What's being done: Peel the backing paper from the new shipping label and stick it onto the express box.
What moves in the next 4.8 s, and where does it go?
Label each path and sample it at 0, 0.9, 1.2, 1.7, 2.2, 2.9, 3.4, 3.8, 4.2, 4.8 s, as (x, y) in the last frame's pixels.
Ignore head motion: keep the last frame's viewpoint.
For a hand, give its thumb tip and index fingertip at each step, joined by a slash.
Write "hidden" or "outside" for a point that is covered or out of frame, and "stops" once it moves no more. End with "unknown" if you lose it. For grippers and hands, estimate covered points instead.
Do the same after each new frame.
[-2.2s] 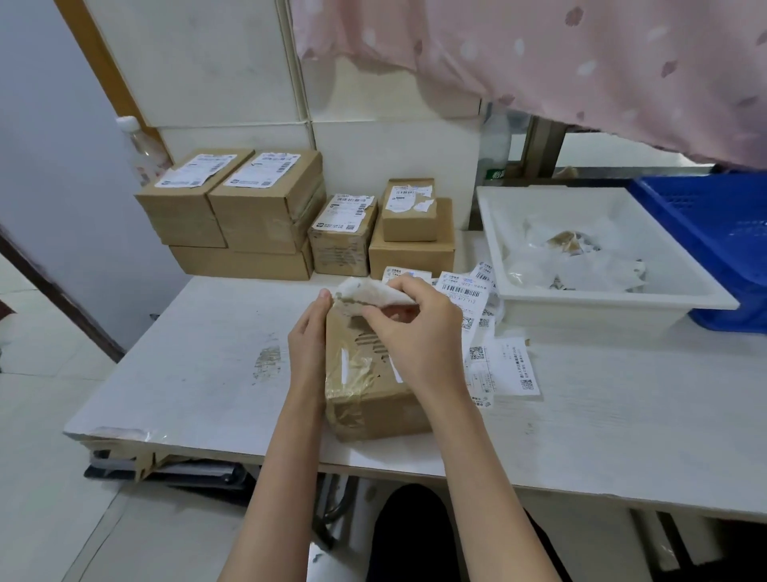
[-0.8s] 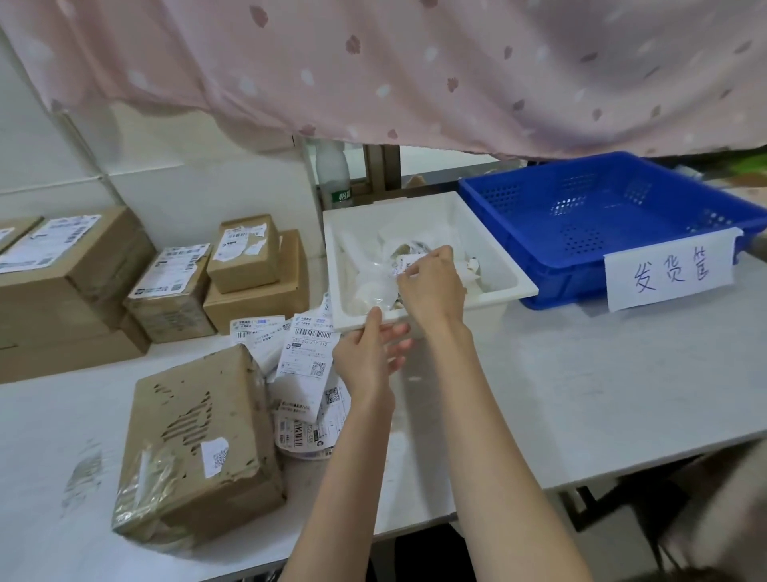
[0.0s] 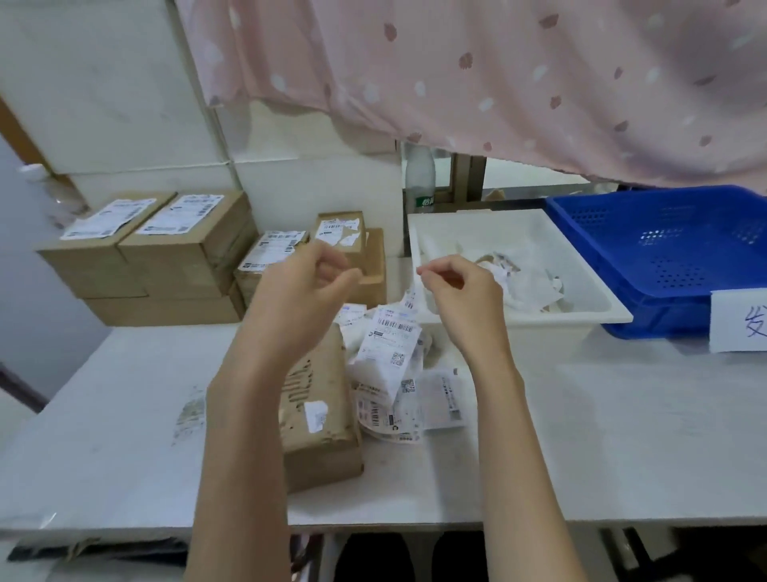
taped cardboard express box: (316, 414) (288, 393) (288, 392) (291, 393) (293, 393) (296, 393) (296, 391) (299, 388) (293, 384) (293, 384)
small white label scrap: (315, 416) (313, 385) (312, 386) (314, 385) (320, 387) (325, 387) (328, 381) (328, 357) (486, 296) (490, 285)
left hand: (354, 265)/(353, 264) (249, 335)/(254, 327) (249, 334)/(253, 325) (251, 334)/(253, 326) (252, 334)/(255, 325) (252, 333)/(256, 326) (253, 333)/(255, 326) (255, 332)/(248, 326) (425, 294)/(439, 316) (460, 315)/(469, 327)
right hand: (426, 270)/(416, 269) (323, 366)/(292, 377) (317, 378)/(296, 381) (318, 379)/(298, 375) (320, 376)/(311, 381) (333, 375)/(322, 379) (333, 365)/(329, 371) (338, 349)/(333, 350) (487, 287)/(495, 279) (504, 290)/(503, 272)

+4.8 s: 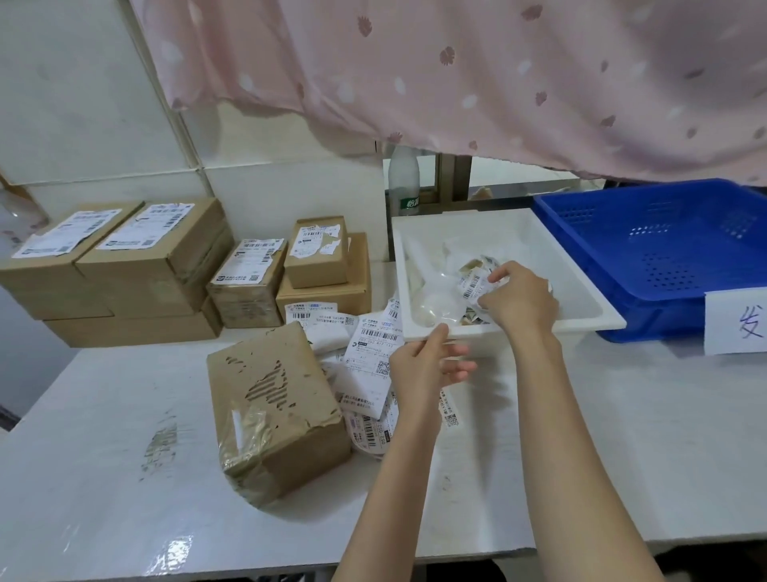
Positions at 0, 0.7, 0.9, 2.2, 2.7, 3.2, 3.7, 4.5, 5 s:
new printed shipping label: (326, 332) (326, 332) (326, 332) (315, 348) (323, 354) (335, 353) (338, 348) (336, 364) (333, 370)
left hand: (448, 327)/(457, 340) (437, 365)/(446, 374) (393, 369)/(405, 378) (323, 371)/(320, 371) (305, 348)/(326, 353) (324, 369)/(323, 348) (324, 359)/(328, 355) (330, 353)/(334, 351) (339, 348)/(337, 357)
right hand: (493, 297)/(491, 278) (469, 287)/(467, 276) (419, 312)/(421, 313) (338, 360)/(334, 335) (343, 342)/(341, 355) (329, 354)/(339, 328) (334, 354)/(335, 348) (344, 341)/(337, 360) (337, 337)/(336, 358)

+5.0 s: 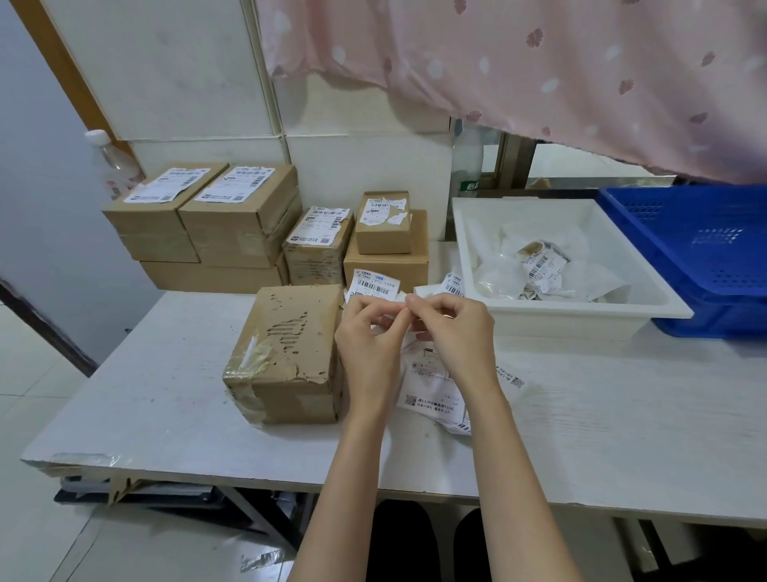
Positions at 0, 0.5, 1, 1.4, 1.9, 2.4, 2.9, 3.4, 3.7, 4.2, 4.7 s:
new printed shipping label: (410, 322) (411, 320) (412, 319) (413, 320) (416, 314) (411, 308) (420, 315) (412, 302) (412, 300) stops
left hand: (413, 305)/(412, 311) (407, 308)/(410, 312) (408, 305)/(411, 304) (406, 303)/(410, 307) (402, 308)/(407, 314) (393, 297)/(397, 301) (371, 299)/(384, 303) (401, 288)/(405, 306) (393, 289)/(400, 304) (396, 287)/(398, 305) (383, 289)/(388, 298)
right hand: (411, 295)/(409, 313) (416, 294)/(406, 310) (419, 293)/(410, 317) (424, 297)/(417, 315) (430, 298)/(421, 319) (407, 299)/(415, 312) (432, 290)/(430, 304) (419, 293)/(420, 310) (424, 296)/(420, 311) (426, 277)/(410, 297) (428, 288)/(416, 295)

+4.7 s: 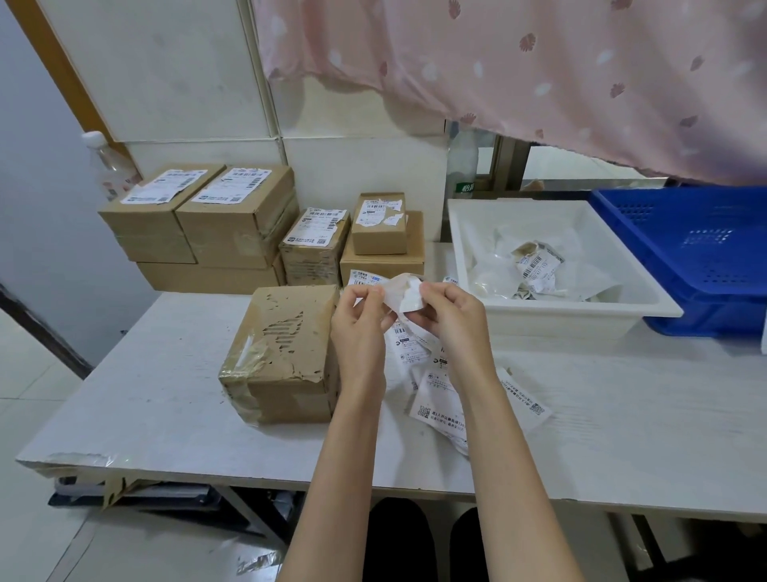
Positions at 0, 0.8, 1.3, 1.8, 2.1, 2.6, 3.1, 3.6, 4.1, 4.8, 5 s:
new printed shipping label: (410, 295) (410, 289) (422, 295) (407, 290) (410, 290) (417, 299) (412, 298) (420, 301) (414, 305) (417, 307) (421, 318)
white backing paper: (394, 295) (395, 289) (390, 300) (388, 291) (390, 290) (393, 296) (388, 297) (389, 305) (383, 311) (378, 315) (377, 317)
left hand: (379, 289)/(384, 298) (401, 301)/(402, 307) (378, 305)/(384, 309) (377, 299)/(385, 307) (404, 309)/(400, 318) (392, 314)/(393, 318) (385, 310)/(388, 314) (381, 315)/(388, 319) (376, 312)/(381, 318) (376, 315)/(404, 313) (377, 318)/(400, 313)
right hand: (423, 288)/(411, 294) (405, 304)/(416, 318) (417, 305)/(415, 316) (395, 310)/(396, 325) (412, 306)/(407, 325) (428, 309)/(417, 321) (410, 317)/(414, 332) (423, 317)/(424, 327) (398, 312)/(412, 333) (407, 308)/(411, 330) (411, 307)/(413, 333)

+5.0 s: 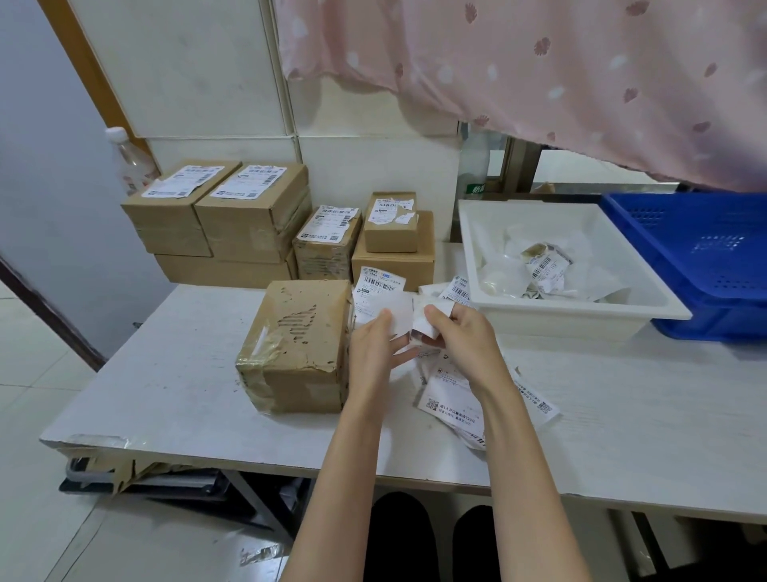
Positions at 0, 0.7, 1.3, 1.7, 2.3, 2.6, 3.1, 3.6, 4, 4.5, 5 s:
new printed shipping label: (431, 314) (435, 294) (440, 298) (437, 296) (438, 285) (435, 282) (424, 288) (431, 295) (428, 293) (442, 298) (476, 290)
white backing paper: (388, 312) (390, 291) (391, 300) (383, 294) (382, 287) (380, 281) (376, 290) (376, 295) (379, 294) (375, 298) (368, 297)
left hand: (388, 313)/(411, 309) (385, 281)/(413, 292) (391, 303)/(418, 305) (376, 293)/(399, 300) (383, 285)/(407, 294) (402, 292)/(422, 317) (380, 294)/(398, 314) (391, 302)/(407, 321) (389, 301)/(409, 319) (370, 298)/(388, 293) (370, 302)/(380, 306)
right hand: (422, 303)/(423, 329) (408, 310)/(418, 320) (422, 305)/(420, 312) (453, 278)/(421, 290) (422, 290)/(437, 334) (423, 296)/(435, 332) (429, 279)/(419, 288) (427, 298)/(438, 332) (413, 283)/(407, 311) (445, 296)/(435, 300) (491, 291)/(477, 290)

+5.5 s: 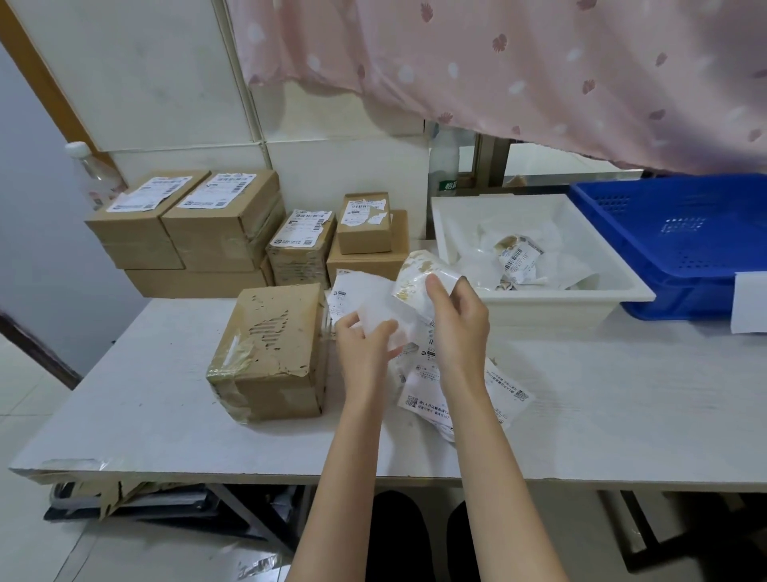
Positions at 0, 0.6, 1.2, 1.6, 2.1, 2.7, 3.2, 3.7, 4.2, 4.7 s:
new printed shipping label: (424, 281) (417, 282) (405, 284) (398, 303) (350, 295) (343, 312) (332, 318) (333, 319) (336, 322) (342, 326)
white backing paper: (374, 305) (371, 298) (398, 320) hidden hidden hidden hidden hidden hidden hidden
left hand: (391, 319)/(369, 310) (401, 328)/(380, 288) (394, 298)/(403, 293) (372, 296)/(375, 281) (305, 279)/(301, 274) (305, 339)/(288, 295) (312, 298)/(304, 293) (300, 292)/(299, 298) (307, 304)/(304, 307) (319, 309)/(287, 282)
right hand: (430, 277)/(442, 311) (416, 296)/(419, 278) (379, 321)/(389, 275) (409, 306)/(401, 300) (355, 305)/(349, 277) (363, 316)/(341, 290) (349, 316)/(324, 300) (330, 316)/(338, 299) (333, 322)/(340, 301) (336, 332)/(372, 272)

